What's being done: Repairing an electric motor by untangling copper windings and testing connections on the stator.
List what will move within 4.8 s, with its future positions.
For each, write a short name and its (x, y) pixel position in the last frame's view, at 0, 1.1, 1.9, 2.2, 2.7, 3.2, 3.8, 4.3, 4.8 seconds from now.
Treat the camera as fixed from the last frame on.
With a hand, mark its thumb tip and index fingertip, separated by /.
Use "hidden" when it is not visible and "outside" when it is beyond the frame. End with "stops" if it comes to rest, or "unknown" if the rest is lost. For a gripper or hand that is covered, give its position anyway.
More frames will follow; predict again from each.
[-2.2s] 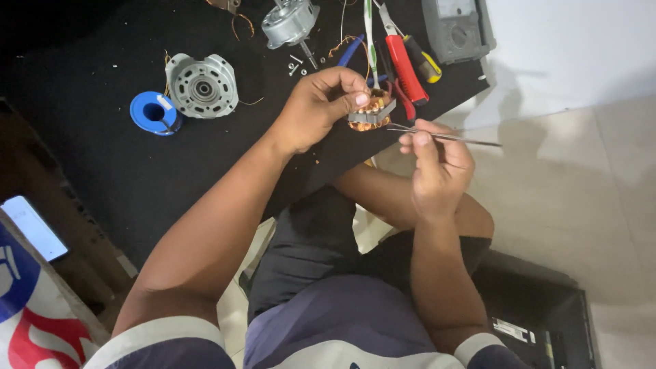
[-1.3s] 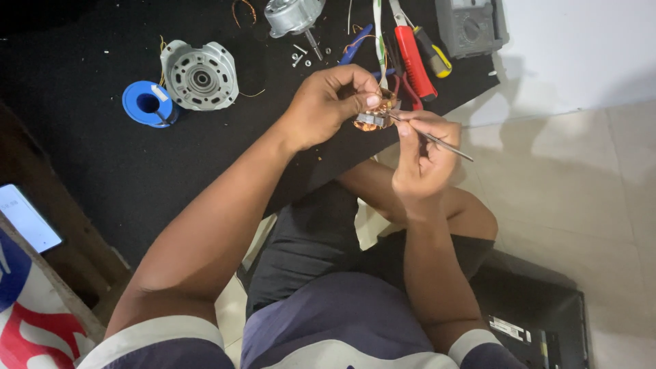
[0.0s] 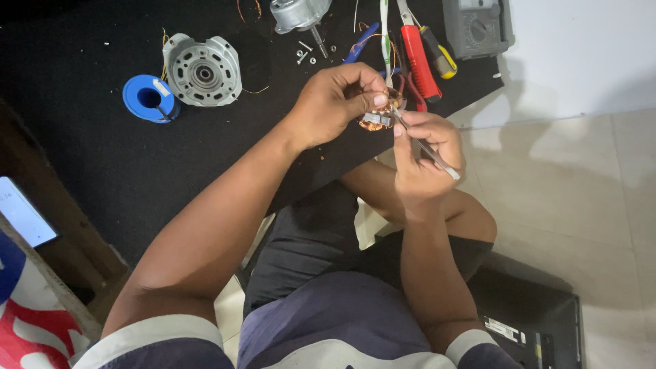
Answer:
metal tweezers: (426, 147) (422, 150) (419, 144) (420, 145) (445, 146) (438, 147) (443, 145) (439, 146) (436, 145)
left hand: (382, 103)/(383, 97) (382, 103)/(384, 96) (384, 109)/(386, 106) (389, 118)/(387, 109) (381, 104)/(383, 98) (384, 103)/(385, 99) stops
right hand: (398, 129)/(414, 133) (393, 124)/(409, 134) (387, 128)/(396, 129) (392, 125)/(396, 135) (415, 136)/(432, 135) (412, 136)/(434, 135) (414, 136)/(437, 134) (410, 134)/(433, 138) (407, 132)/(428, 137)

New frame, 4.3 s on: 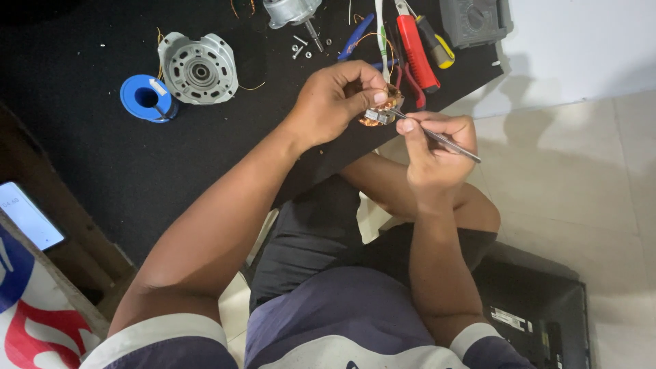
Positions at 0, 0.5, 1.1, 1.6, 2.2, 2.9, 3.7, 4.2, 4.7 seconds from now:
copper-wound motor stator: (380, 108) (381, 107) (380, 106) (380, 107) (382, 110) (377, 90) (382, 104) stops
metal tweezers: (437, 136) (433, 136) (425, 147) (415, 147) (413, 148) (452, 151) (431, 79) (410, 60) (410, 60)
left hand: (382, 100)/(384, 92) (382, 100)/(384, 93) (380, 99)/(383, 92) (380, 98)/(383, 92) (382, 101)/(385, 96) (377, 99)/(377, 93) (378, 123)/(387, 120) (382, 126)/(395, 116) (376, 113)/(385, 112)
right hand: (407, 125)/(430, 128) (403, 124)/(425, 128) (400, 124)/(419, 136) (393, 130)/(409, 134) (393, 133)/(408, 136) (431, 142)/(451, 138) (419, 114)/(427, 85) (396, 115)/(403, 94) (442, 124)/(444, 118)

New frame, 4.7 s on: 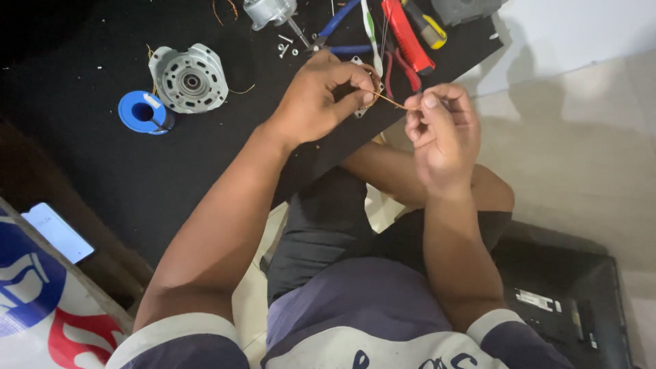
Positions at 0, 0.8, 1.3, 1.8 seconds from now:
left hand: (361, 98)/(370, 96) (358, 111)/(363, 104) (375, 118)/(373, 112) (375, 116)/(369, 109)
right hand: (430, 102)/(432, 95) (377, 126)/(372, 127) (372, 130)/(381, 114) (387, 120)/(374, 123)

